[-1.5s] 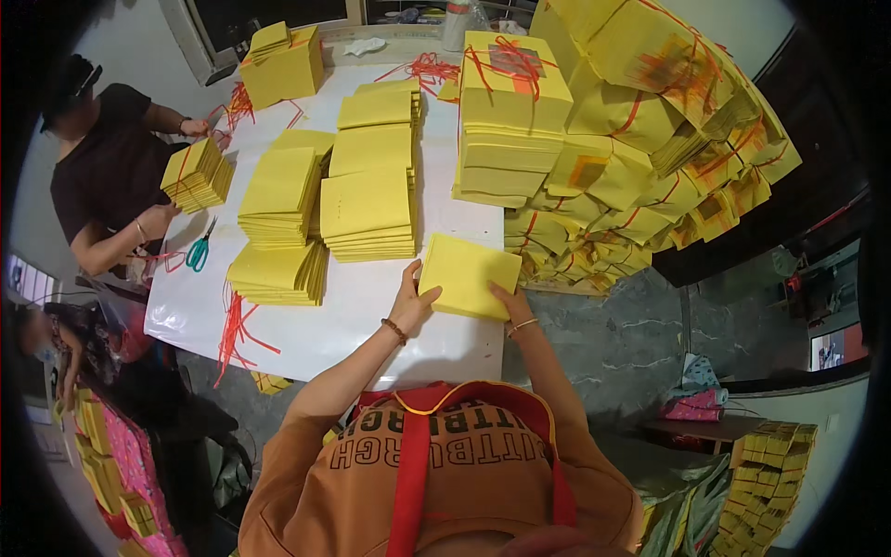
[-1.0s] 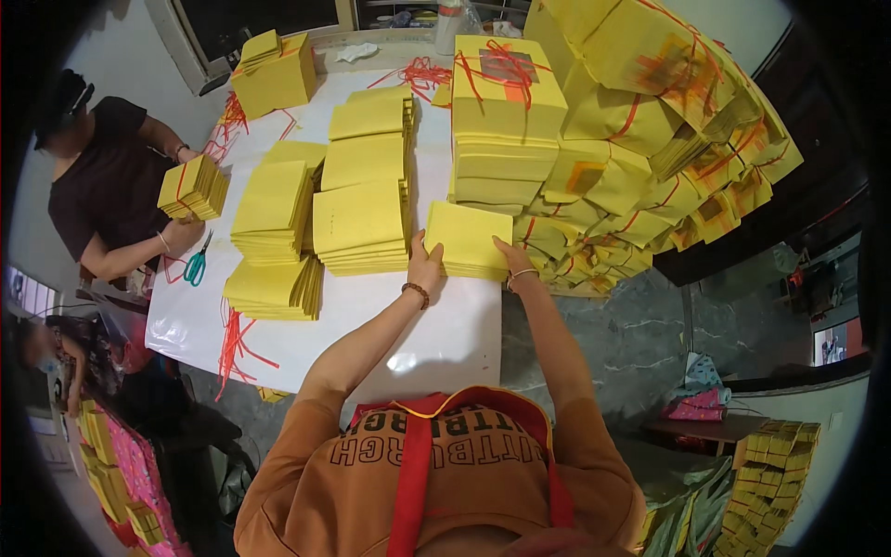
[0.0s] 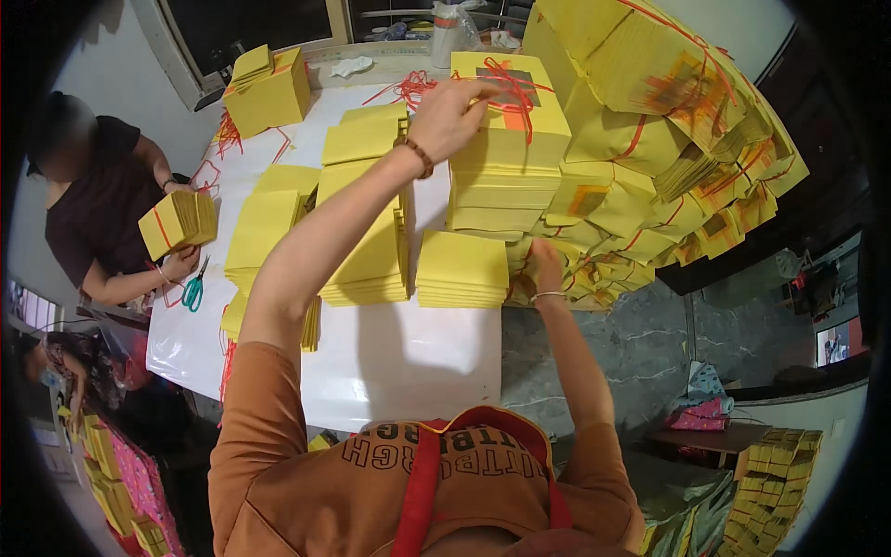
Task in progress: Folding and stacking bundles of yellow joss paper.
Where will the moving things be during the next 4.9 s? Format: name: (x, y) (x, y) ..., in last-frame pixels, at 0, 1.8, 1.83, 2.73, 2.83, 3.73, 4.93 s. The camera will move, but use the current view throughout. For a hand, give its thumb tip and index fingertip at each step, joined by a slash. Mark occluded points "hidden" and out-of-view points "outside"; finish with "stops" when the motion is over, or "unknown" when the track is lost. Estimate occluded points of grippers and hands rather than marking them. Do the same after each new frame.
left hand: (485, 104)/(497, 90) (511, 130)/(521, 119) (509, 129)/(517, 116) (494, 122)/(492, 115) (492, 120)/(491, 114) (496, 124)/(495, 109) (494, 137)/(508, 111)
right hand: (531, 240)/(524, 239) (536, 84)/(541, 76) (535, 90)/(540, 82) (536, 130)/(538, 120) (535, 130)/(537, 119) (540, 114)/(540, 114) (549, 113)/(546, 105)

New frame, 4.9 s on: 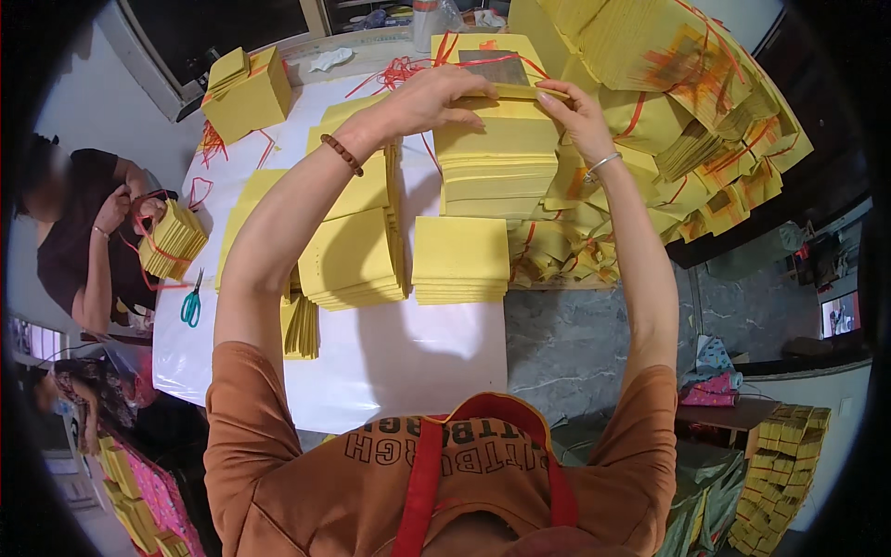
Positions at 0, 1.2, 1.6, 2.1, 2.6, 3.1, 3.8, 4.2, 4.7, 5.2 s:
sheaf of yellow joss paper: (493, 68) (499, 101) (505, 132) (459, 358) (440, 381) (447, 361) (446, 376) (446, 370) (448, 347) (442, 361)
red plastic string: (486, 60) (480, 77) (473, 84) (400, 306) (401, 327) stops
left hand: (480, 125)/(494, 95) (455, 125)/(491, 109) (443, 174)/(477, 153) (395, 380)/(418, 371) (400, 431)/(420, 408) (408, 382)/(406, 374) (400, 400)/(405, 390) (403, 397)/(413, 391) (407, 371)/(404, 366) (405, 379)/(396, 359)
right hand: (540, 95)/(536, 86) (549, 133)/(547, 102) (535, 143)/(532, 102) (488, 361)/(476, 350) (463, 416)/(456, 401) (464, 393)/(467, 376) (478, 403)/(489, 378) (479, 397)/(476, 391) (474, 370)/(484, 349) (471, 380)/(480, 357)

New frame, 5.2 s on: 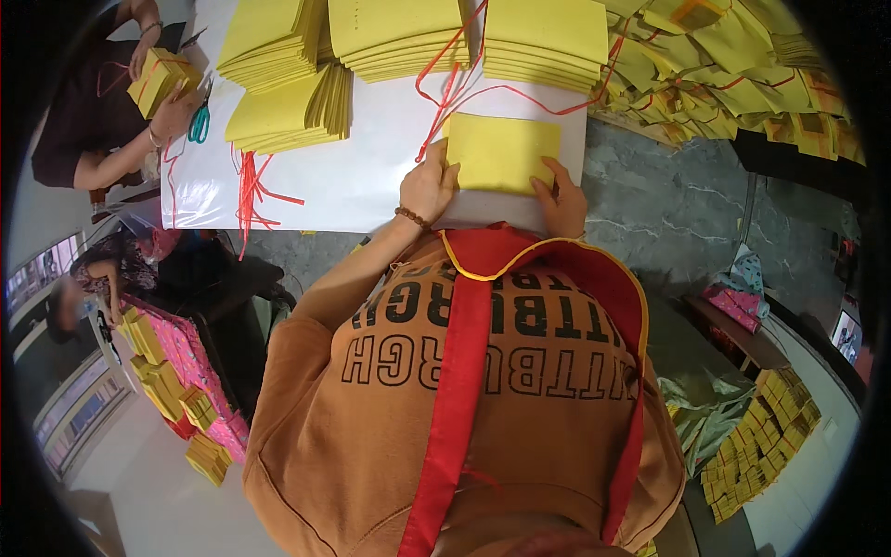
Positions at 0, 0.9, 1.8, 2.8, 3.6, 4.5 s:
sheaf of yellow joss paper: (503, 153) (497, 160) (517, 174) (517, 176) (563, 149) (540, 34)
left hand: (455, 168)/(446, 144) (453, 176)/(452, 149) (470, 181)/(474, 160) (514, 214)/(527, 164) (514, 144)/(547, 131) (538, 76)/(551, 45)
right hand: (535, 182)/(548, 157) (531, 185)/(539, 164) (542, 203)/(552, 184) (514, 203)/(529, 169) (581, 165)/(580, 138) (551, 74)/(559, 48)

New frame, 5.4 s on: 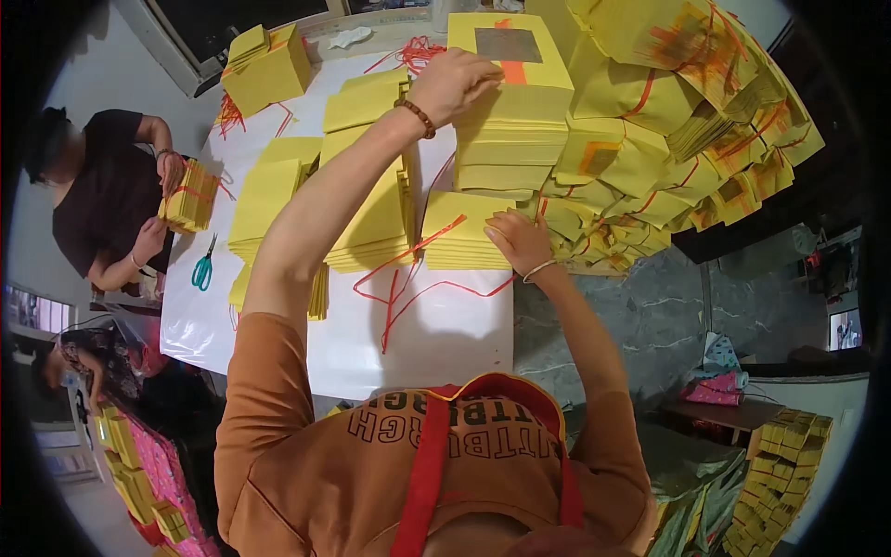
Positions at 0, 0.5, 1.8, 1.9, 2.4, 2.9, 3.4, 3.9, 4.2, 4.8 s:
sheaf of yellow joss paper: (507, 45) (509, 47) (509, 45) (510, 38) (518, 127) (464, 353) (453, 342) stops
left hand: (495, 84)/(498, 73) (497, 78)/(496, 71) (497, 73)/(498, 57) (490, 73)/(496, 41) (454, 127)/(475, 102) (416, 367)/(435, 354) (427, 366)/(431, 356) (428, 341)/(420, 336) (425, 335)/(424, 330) (468, 370)/(474, 341)
right hand: (491, 235)/(492, 226) (494, 234)/(492, 223) (543, 63)/(558, 53) (553, 54)/(564, 46) (592, 160)/(612, 133) (490, 364)/(488, 353) (481, 376)/(484, 367) (482, 357)/(491, 335) stops

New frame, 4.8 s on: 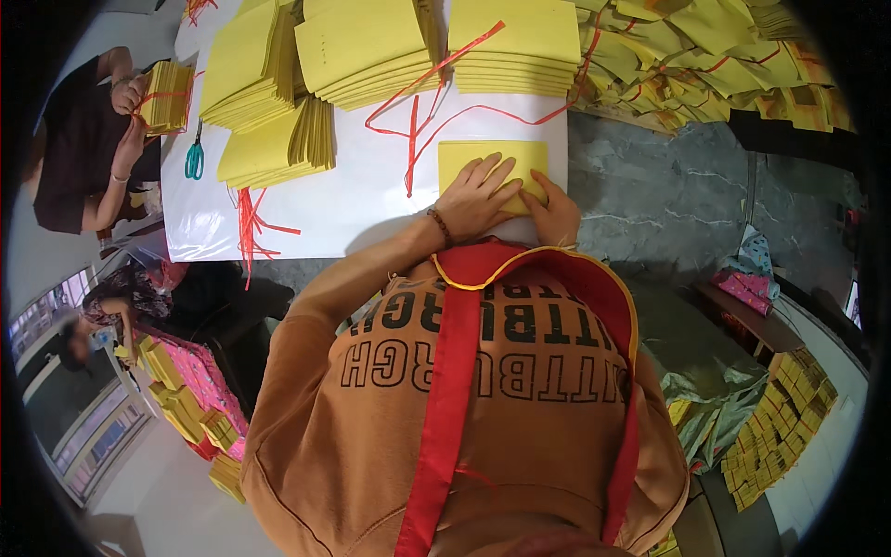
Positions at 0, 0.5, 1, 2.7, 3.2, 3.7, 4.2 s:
sheaf of yellow joss paper: (494, 177) (495, 177) (494, 175) (507, 38) (509, 31) stops
left hand: (510, 215)/(518, 180) (509, 216)/(520, 184) (501, 215)/(508, 181) (507, 68)/(522, 39) outside outside outside
right hand: (524, 194)/(534, 172) (523, 196)/(533, 175) (508, 206)/(519, 174) (546, 152)/(544, 141) (530, 77)/(533, 65) unknown

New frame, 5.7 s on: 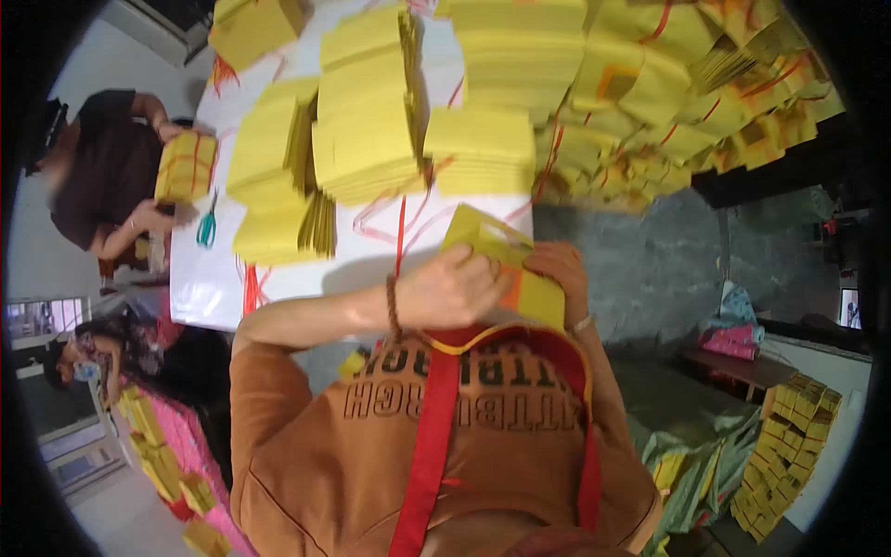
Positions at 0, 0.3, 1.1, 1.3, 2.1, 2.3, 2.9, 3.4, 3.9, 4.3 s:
sheaf of yellow joss paper: (505, 265) (482, 274) (486, 265) (486, 270) (481, 271) (481, 270) (482, 269) (480, 271) (481, 269) (496, 220)
left hand: (477, 293)/(502, 274) (444, 310)/(471, 297) (447, 278)/(444, 271) (446, 284)/(443, 274) (442, 287)/(431, 248) (444, 288)/(434, 248) (487, 291)/(495, 258) (492, 299)/(498, 260) (477, 296)/(486, 274) (453, 226)/(480, 209)
right hand: (534, 269)/(536, 255) (504, 308)/(507, 291) (509, 285)/(531, 258) (508, 296)/(512, 279) (511, 284)/(529, 255) (511, 279)/(525, 256) (509, 281)/(513, 265) (487, 318)/(492, 285) (496, 306)/(499, 277) (536, 198)/(536, 183)

